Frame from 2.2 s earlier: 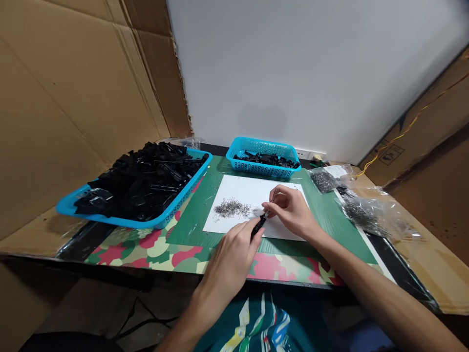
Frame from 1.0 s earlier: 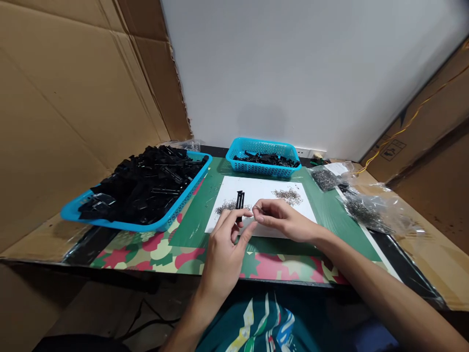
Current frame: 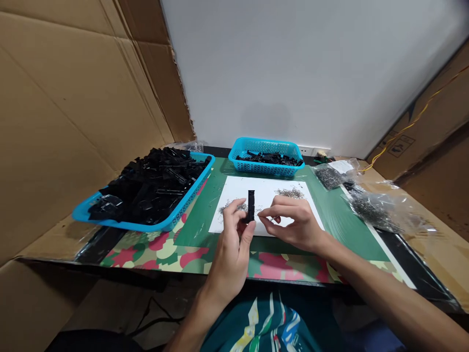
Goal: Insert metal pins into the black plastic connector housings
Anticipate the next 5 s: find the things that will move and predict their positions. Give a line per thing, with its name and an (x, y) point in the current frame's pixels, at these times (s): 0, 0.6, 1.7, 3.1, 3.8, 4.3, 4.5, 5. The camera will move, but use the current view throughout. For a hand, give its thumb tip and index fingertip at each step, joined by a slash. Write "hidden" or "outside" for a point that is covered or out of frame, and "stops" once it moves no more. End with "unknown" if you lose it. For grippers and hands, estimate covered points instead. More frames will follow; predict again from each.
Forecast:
black plastic connector housing: (251, 206) (252, 207) (253, 226) (257, 215) (257, 214) (258, 216) (256, 213) (263, 217)
thin metal rod tool: hidden (265, 229) (266, 223) (282, 235) (281, 244) (281, 245) (280, 237) (279, 226)
left hand: (250, 222)/(246, 202) (254, 223)/(251, 197) (251, 221)/(252, 221) (251, 230)/(256, 230) (248, 232)/(257, 232) (248, 234)/(258, 233) (250, 230)/(256, 230) (253, 228)/(257, 225)
right hand: (265, 218)/(259, 223) (267, 221)/(258, 229) (264, 221)/(258, 224) (270, 225)/(266, 230) (266, 230)/(262, 236) (268, 233)/(264, 238) (269, 230)/(263, 230) (271, 224)/(261, 222)

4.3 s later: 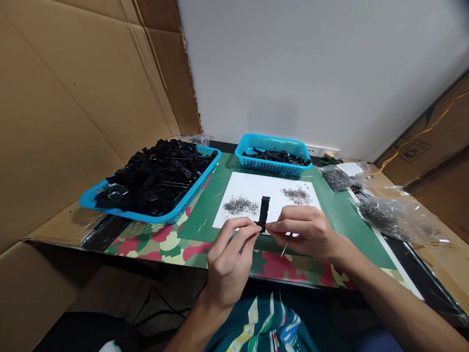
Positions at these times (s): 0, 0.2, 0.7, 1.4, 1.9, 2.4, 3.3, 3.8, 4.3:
black plastic connector housing: (264, 213) (262, 210) (269, 214) (270, 215) (270, 213) (269, 213) (265, 225) (268, 226) (266, 229)
thin metal rod tool: (287, 244) (286, 236) (286, 225) (283, 224) (288, 239) (287, 238) (277, 217) (279, 198) (276, 202)
left hand: (253, 231)/(264, 231) (255, 227)/(262, 228) (259, 225)/(262, 222) (260, 227)/(269, 224) (256, 230)/(267, 231) (256, 230)/(267, 231) (264, 228)/(267, 224) (266, 233)/(271, 225) (266, 232)/(270, 226)
right hand: (274, 231)/(269, 236) (275, 228)/(268, 228) (277, 223)/(267, 220) (275, 224)/(269, 228) (276, 232)/(273, 238) (274, 232)/(270, 238) (280, 219)/(272, 223) (268, 208)/(272, 210) (263, 211)/(272, 217)

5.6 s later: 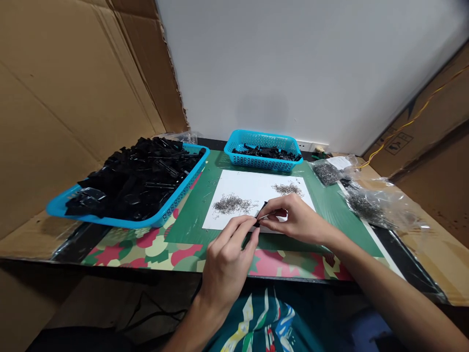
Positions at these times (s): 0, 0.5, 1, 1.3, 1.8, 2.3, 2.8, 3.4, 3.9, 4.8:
black plastic connector housing: (259, 214) (259, 213) (256, 210) (256, 212) (257, 212) (260, 212) (257, 223) stops
thin metal rod tool: (262, 218) (263, 218) (268, 228) (266, 236) (263, 238) (264, 228) (266, 219) hidden hidden (264, 222)
left hand: (254, 229)/(260, 221) (252, 227)/(257, 220) (248, 229)/(255, 226) (246, 229)/(255, 229) (244, 232)/(257, 231) (253, 226)/(257, 225) (256, 228)/(260, 223) stops
right hand: (263, 222)/(258, 226) (263, 221)/(259, 226) (269, 228)/(263, 233) (264, 231)/(264, 240) (261, 231)/(264, 241) (267, 221)/(261, 226) (266, 221)/(261, 224) (265, 228)/(262, 232) stops

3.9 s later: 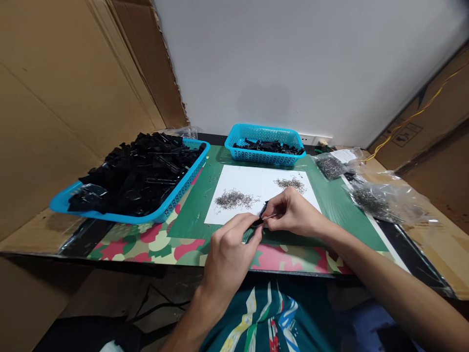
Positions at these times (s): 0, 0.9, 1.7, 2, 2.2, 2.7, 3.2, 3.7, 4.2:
thin metal rod tool: hidden (265, 217) (263, 193) (264, 193) (263, 193) (264, 205) (266, 215) hidden hidden
right hand: (268, 225)/(265, 228) (267, 224)/(264, 227) (259, 199)/(262, 204) (257, 201)/(261, 206) (255, 200)/(261, 209) (265, 199)/(261, 207) (270, 219)/(264, 224) (267, 221)/(267, 225) (267, 224)/(272, 228)

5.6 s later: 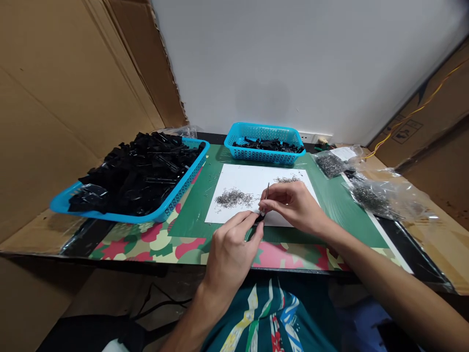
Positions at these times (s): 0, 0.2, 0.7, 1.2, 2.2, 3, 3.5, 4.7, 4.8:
black plastic connector housing: (259, 219) (258, 220) (260, 219) (269, 205) (266, 208) hidden hidden hidden hidden
left hand: (258, 221)/(265, 216) (259, 222)/(263, 218) (258, 222)/(264, 219) (256, 220)/(261, 212) (254, 218)/(259, 207) (249, 214)/(254, 207) (133, 179)/(141, 176) (247, 200)/(253, 201) (255, 207)/(262, 207)
right hand: (258, 205)/(262, 209) (259, 205)/(262, 214) (260, 208)/(263, 217) (278, 185)/(271, 193) (278, 212)/(268, 201) (301, 148)/(297, 139) (305, 159)/(300, 163) (306, 176)/(307, 181) (305, 178)/(306, 182)

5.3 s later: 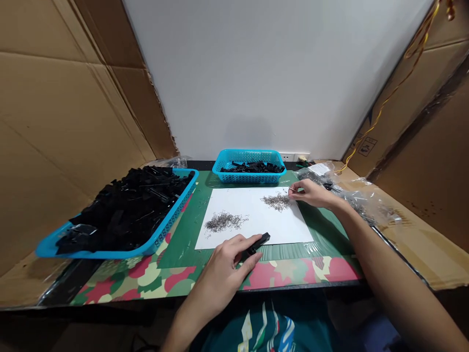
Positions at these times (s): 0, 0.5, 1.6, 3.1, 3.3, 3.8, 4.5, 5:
black plastic connector housing: (256, 245) (251, 242) (251, 237) (263, 237) stops
left hand: (260, 251)/(264, 234) (257, 247)/(260, 231) (253, 241)/(253, 235) (260, 249)/(257, 241) (265, 247)/(257, 245) (259, 249)/(259, 246) (260, 250)/(259, 256) (259, 248)/(258, 256)
right hand: (288, 196)/(292, 201) (282, 193)/(286, 197) (264, 228)/(269, 226) (270, 229)/(272, 230) (270, 228)/(273, 229) (272, 228)/(276, 231) (269, 228)/(271, 228) (266, 225)/(271, 228)

